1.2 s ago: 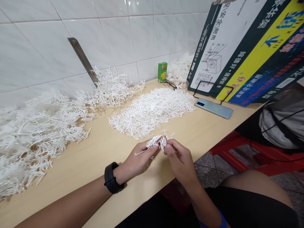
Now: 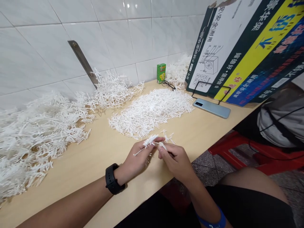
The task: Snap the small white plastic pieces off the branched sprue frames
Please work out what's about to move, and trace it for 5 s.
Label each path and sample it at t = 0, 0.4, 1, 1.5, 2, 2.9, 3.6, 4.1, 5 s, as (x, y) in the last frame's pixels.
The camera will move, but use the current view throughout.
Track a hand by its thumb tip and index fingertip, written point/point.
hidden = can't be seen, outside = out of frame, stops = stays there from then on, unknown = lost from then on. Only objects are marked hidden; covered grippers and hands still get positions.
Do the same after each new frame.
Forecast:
white branched plastic sprue frame: (151, 142) (144, 145) (154, 144) (147, 142) (153, 144) (157, 156) (156, 156) (154, 155) (152, 161)
left hand: (156, 143)/(162, 146) (151, 135)/(158, 136) (160, 146)/(166, 150) (155, 139)/(158, 137) (161, 150)/(163, 141) (146, 141)/(166, 137) (161, 150)/(170, 145) (157, 143)/(166, 149) (157, 145)/(163, 154)
right hand: (159, 149)/(163, 161) (162, 145)/(162, 150) (169, 141)/(168, 154) (167, 144)/(161, 149) (166, 143)/(162, 149) (161, 156)/(156, 165) (154, 157)/(158, 166) (155, 158)/(160, 171) (157, 164)/(163, 177)

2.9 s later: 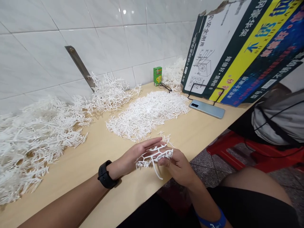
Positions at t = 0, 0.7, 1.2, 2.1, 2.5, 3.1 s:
white branched plastic sprue frame: (154, 156) (154, 157) (152, 156) (150, 162) (151, 156) (145, 146)
left hand: (143, 142)/(163, 138) (158, 151)/(167, 146) (154, 144)/(163, 149) (154, 146)/(160, 155) (147, 138)/(153, 147) (145, 136)/(154, 135)
right hand: (158, 156)/(154, 165) (151, 158)/(156, 167) (153, 159)/(158, 172) (155, 165)/(161, 178) (156, 163)/(163, 176) (165, 145)/(160, 132)

